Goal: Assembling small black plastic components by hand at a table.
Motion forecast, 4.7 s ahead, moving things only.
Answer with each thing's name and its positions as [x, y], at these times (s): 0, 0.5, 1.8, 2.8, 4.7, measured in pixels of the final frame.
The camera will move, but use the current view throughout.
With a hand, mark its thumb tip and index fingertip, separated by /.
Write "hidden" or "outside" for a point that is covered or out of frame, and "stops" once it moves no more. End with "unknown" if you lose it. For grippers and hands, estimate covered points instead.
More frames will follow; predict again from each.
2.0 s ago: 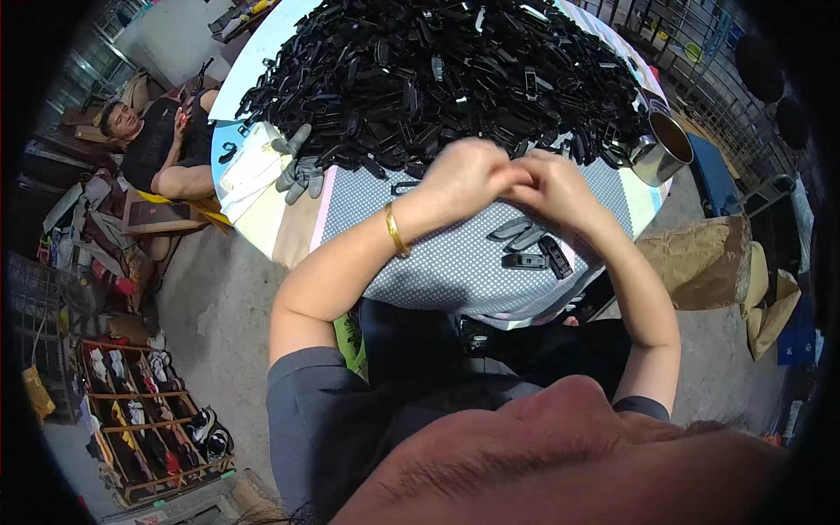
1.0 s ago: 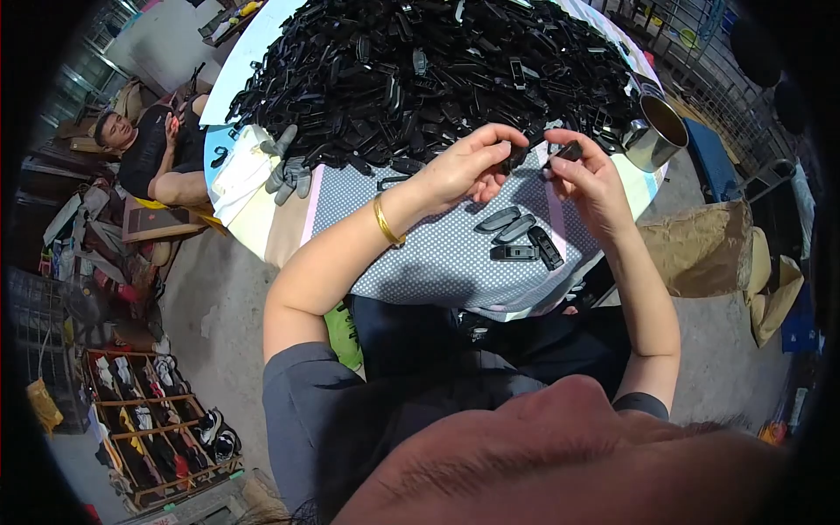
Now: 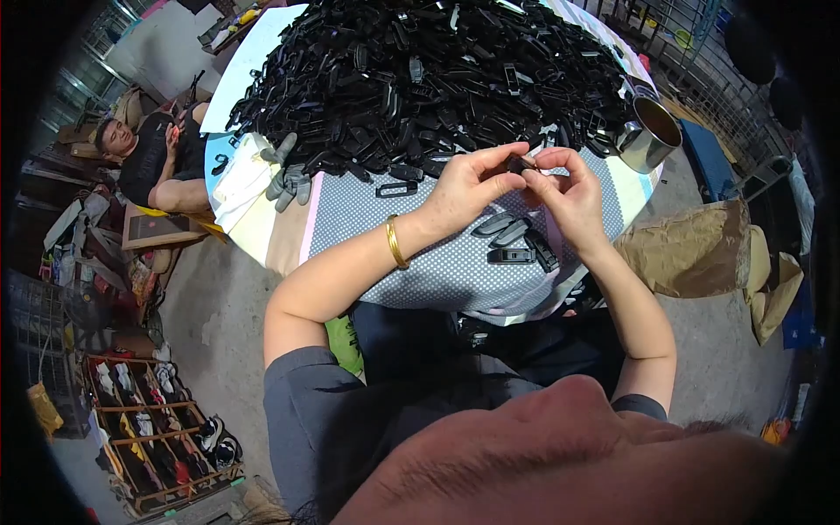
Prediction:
black plastic clip: [524, 165] [524, 178] [510, 213] stops
black plastic clip: hidden hidden [537, 145] [523, 155] [529, 240]
left hand: [515, 179]/[526, 152] [509, 169]/[527, 158] [495, 149]/[510, 142] [508, 150]/[522, 138] [524, 148]/[530, 139]
right hand: [530, 169]/[534, 161] [509, 195]/[513, 181] [541, 161]/[541, 141] [524, 167]/[529, 153] [558, 169]/[555, 148]

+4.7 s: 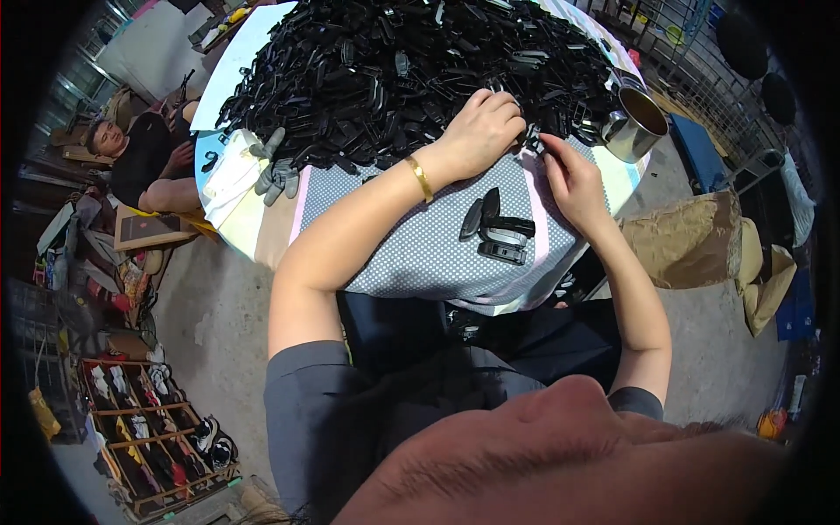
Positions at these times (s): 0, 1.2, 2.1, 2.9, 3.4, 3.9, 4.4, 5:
black plastic clip: [534, 140] [525, 150] [527, 214] stops
black plastic clip: hidden hidden [524, 141] [546, 149] [548, 152] [527, 154] [534, 161] [523, 195]
black plastic frame: hidden hidden hidden [506, 146] [526, 162] hidden hidden hidden
left hand: [512, 139]/[518, 129] [515, 154]/[525, 137] [509, 165]/[512, 149] [506, 159]/[509, 134] [521, 166]/[528, 142] [517, 163]/[522, 137] [518, 152]/[535, 137] [471, 134]/[476, 120]
right hand: [547, 159]/[543, 139] [524, 168]/[527, 157] [524, 154]/[528, 138] [545, 168]/[544, 135] [546, 159]/[555, 129] [530, 171]/[535, 149] [519, 181]/[522, 160] [520, 197]/[521, 180]

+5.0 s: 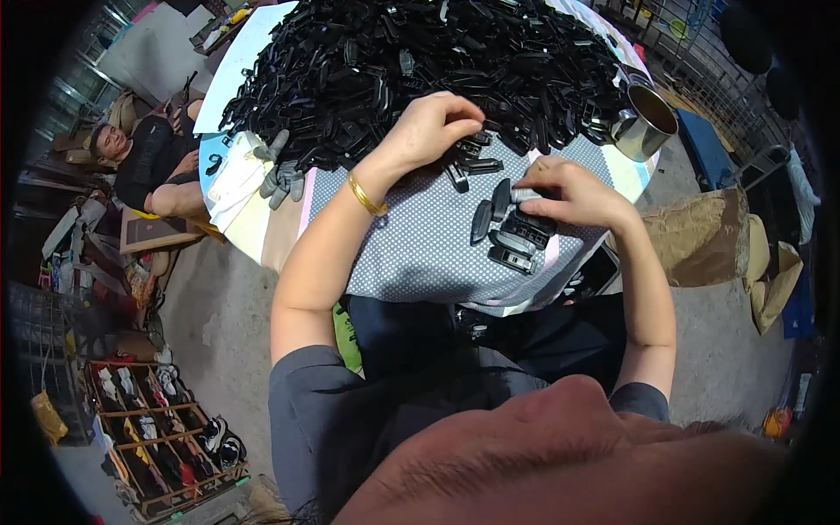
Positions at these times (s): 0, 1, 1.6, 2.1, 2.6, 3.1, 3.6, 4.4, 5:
black plastic clip: hidden [491, 133] [510, 143] [516, 134] [510, 137] [518, 143] [523, 152] [548, 198] [552, 204]
black plastic frame: hidden hidden hidden hidden hidden hidden hidden [517, 181] [297, 332]
left hand: [473, 134]/[478, 119] [498, 145]/[491, 124] [504, 137]/[496, 126] [500, 135]/[498, 118] [513, 146]/[517, 127] [513, 144]/[518, 121] [510, 137]/[527, 127] [507, 175]/[507, 168] [287, 332]/[286, 330]
right hand: [524, 198]/[525, 180] [520, 158]/[524, 151] [519, 140]/[517, 115] [527, 143]/[527, 115] [526, 148]/[527, 133] [518, 156]/[523, 126] [506, 172]/[514, 161] [547, 192]/[543, 176] [520, 148]/[527, 132]

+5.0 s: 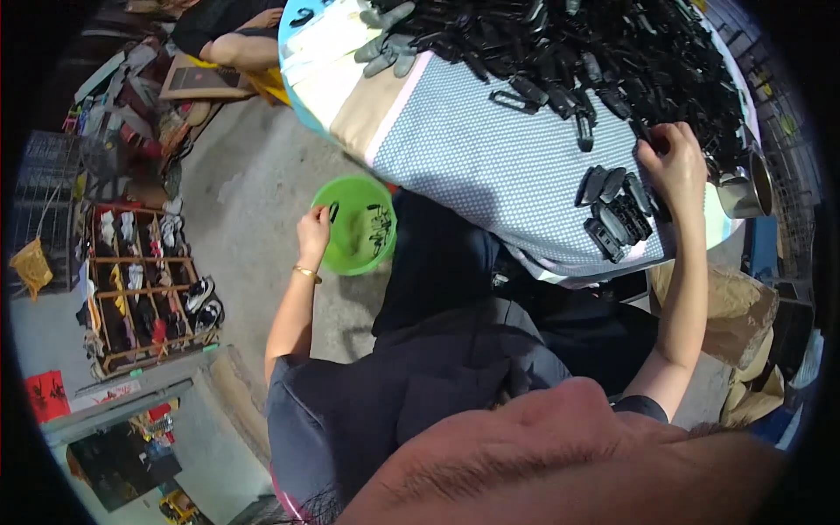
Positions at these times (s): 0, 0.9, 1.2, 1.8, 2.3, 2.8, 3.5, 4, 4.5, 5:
black plastic clip: [655, 140] [662, 153] [658, 156] [648, 146] [656, 134] [647, 144] [622, 220] hidden hidden hidden
left hand: [322, 209]/[320, 206] [626, 164]/[646, 149] [639, 134]/[648, 134] [639, 128]/[647, 127] [642, 128]/[654, 123] [644, 132]/[658, 130] [541, 151]/[566, 91] [594, 141]/[617, 115] [593, 128]/[599, 108] [614, 139]/[613, 117]
right hand: [647, 143]/[658, 133] [653, 167]/[657, 146] [665, 150]/[658, 129] [664, 145]/[660, 132] [650, 143]/[661, 136] [631, 156]/[638, 141] [617, 244]/[615, 224] [642, 223]/[645, 202] [629, 149]/[643, 131] [623, 150]/[632, 125]

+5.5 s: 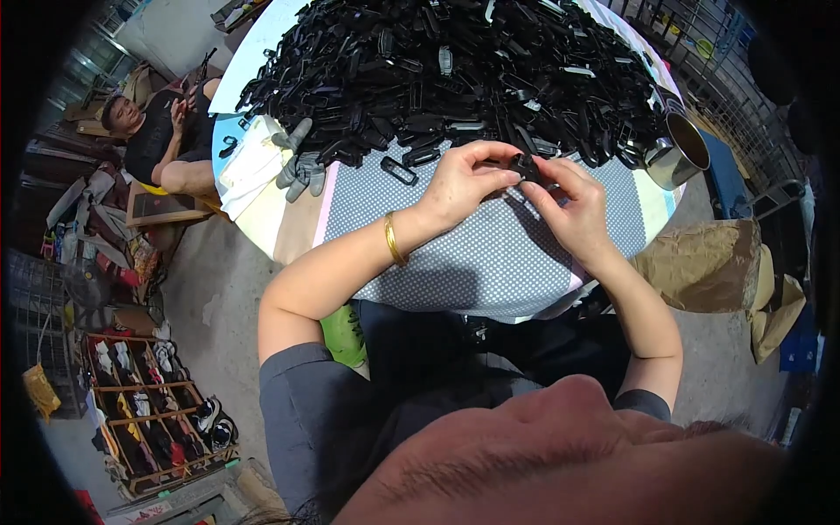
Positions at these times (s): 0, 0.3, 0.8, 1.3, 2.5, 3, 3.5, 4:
black plastic clip: [526, 169] [528, 171] [524, 187] [514, 254] stops
black plastic clip: hidden hidden hidden [555, 165] [525, 178] [523, 180] [528, 180] [523, 240]
left hand: [512, 176]/[518, 154] [518, 181]/[526, 159] [513, 179]/[529, 170] [459, 142]/[456, 120] [521, 190]/[526, 162] [517, 187]/[524, 163] [513, 173]/[530, 161] [447, 159]/[450, 137]
right hand: [527, 187]/[531, 160] [528, 191]/[533, 164] [517, 207]/[523, 189] [563, 177]/[558, 158] [539, 179]/[534, 169] [537, 180]/[535, 170] [518, 201]/[524, 176] [534, 248]/[536, 229]

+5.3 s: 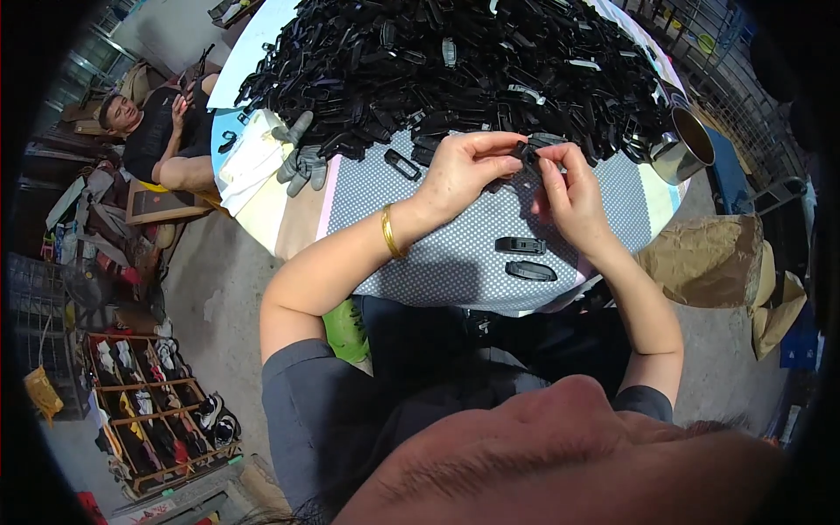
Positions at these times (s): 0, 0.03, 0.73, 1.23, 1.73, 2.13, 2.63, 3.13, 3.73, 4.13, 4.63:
black plastic clip: [528, 156] [528, 156] [538, 209] [537, 232] stops
black plastic clip: hidden hidden hidden hidden [510, 140] [499, 140] [535, 139] [527, 149] [526, 163] [512, 211] [515, 218]
black plastic frame: [467, 196] [467, 196] [467, 196] [467, 196] [467, 196] [467, 196] [467, 196] hidden hidden hidden [534, 165]
left hand: [514, 165]/[522, 140] [514, 167]/[522, 142] [489, 162]/[495, 138] [478, 169]/[485, 155] [502, 154]/[499, 133] [498, 140]/[500, 118] [513, 152]/[517, 130] [509, 157]/[520, 136] [512, 157]/[528, 144] [527, 196]/[534, 179] [531, 186]/[525, 149]
right hand: [540, 161]/[535, 156] [538, 163]/[535, 156] [535, 227]/[543, 207] [553, 171]/[551, 149] [533, 194]/[527, 164] [533, 173]/[535, 155] [559, 147]/[558, 129] [545, 152]/[538, 148] [519, 184]/[526, 163] [567, 178]/[567, 157] [552, 167]/[558, 139]

